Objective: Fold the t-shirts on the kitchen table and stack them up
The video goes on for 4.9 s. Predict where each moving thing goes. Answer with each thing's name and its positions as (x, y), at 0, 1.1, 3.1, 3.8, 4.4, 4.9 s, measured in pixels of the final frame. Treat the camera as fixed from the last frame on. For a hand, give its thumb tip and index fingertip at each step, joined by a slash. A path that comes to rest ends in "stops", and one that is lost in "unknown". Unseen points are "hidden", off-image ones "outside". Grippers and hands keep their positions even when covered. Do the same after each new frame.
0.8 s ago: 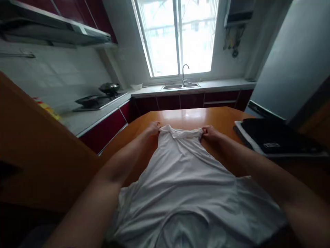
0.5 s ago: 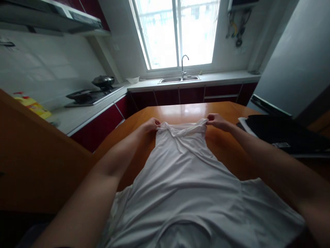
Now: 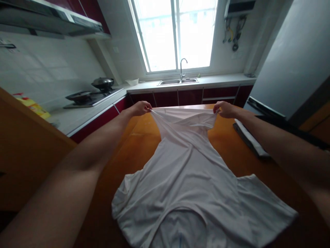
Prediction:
white t-shirt: (185, 169) (186, 163) (187, 162) (190, 159) (190, 152) (192, 148)
left hand: (153, 111)/(151, 111) (154, 97)/(152, 102) (148, 106)/(146, 108) (162, 111)/(159, 109) (173, 125)/(172, 121) (166, 212)/(176, 196)
right hand: (217, 113)/(214, 113) (216, 103)/(216, 101) (221, 98)/(223, 99) (214, 109)/(215, 108) (205, 119)/(208, 116) (219, 181)/(214, 175)

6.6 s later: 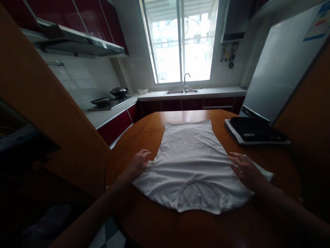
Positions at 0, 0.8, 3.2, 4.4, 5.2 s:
white t-shirt: (191, 152) (190, 162) (189, 156) (190, 146) (191, 144)
left hand: (152, 158)/(156, 157) (166, 128)/(166, 125) (167, 119)/(164, 118) (164, 113)/(161, 112) (175, 122)/(175, 119)
right hand: (232, 166)/(226, 159) (215, 128)/(214, 128) (207, 117)/(208, 116) (212, 111)/(213, 108) (196, 119)/(197, 116)

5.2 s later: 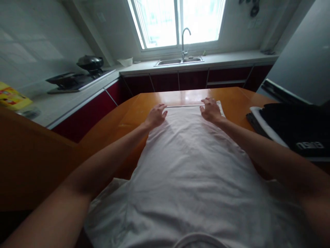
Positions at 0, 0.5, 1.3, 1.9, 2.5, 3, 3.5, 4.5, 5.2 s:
left hand: (167, 111)/(167, 106) (176, 124)/(172, 115) (170, 112)/(166, 107) (182, 143)/(182, 129) (192, 188)/(195, 165) (180, 177)/(181, 159) (180, 176)/(182, 158) unknown
right hand: (200, 106)/(202, 101) (195, 116)/(197, 111) (209, 109)/(213, 105) (200, 151)/(198, 138) (207, 181)/(203, 159) (237, 160)/(239, 148) (243, 150)/(245, 151) unknown

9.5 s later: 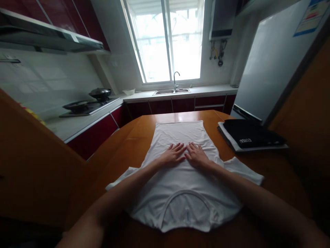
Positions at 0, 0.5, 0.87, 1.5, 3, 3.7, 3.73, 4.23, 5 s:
right hand: (186, 154)/(187, 146) (192, 143)/(195, 136) (195, 138)/(200, 132) (198, 124)/(200, 120) (224, 224)/(210, 198) (208, 140)/(206, 137) (208, 139)/(207, 137) unknown

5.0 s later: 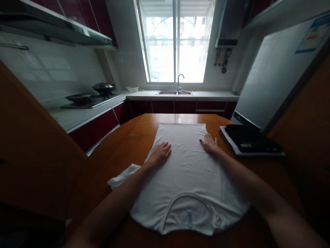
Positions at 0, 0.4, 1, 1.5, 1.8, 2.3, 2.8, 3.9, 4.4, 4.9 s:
right hand: (200, 139)/(204, 135) (203, 138)/(206, 137) (209, 139)/(211, 137) (207, 137)/(209, 136) (207, 135)/(210, 132) (200, 135)/(205, 132) (200, 136)/(205, 133) (196, 162)/(197, 151) (211, 161)/(213, 151) (242, 163)/(245, 162)

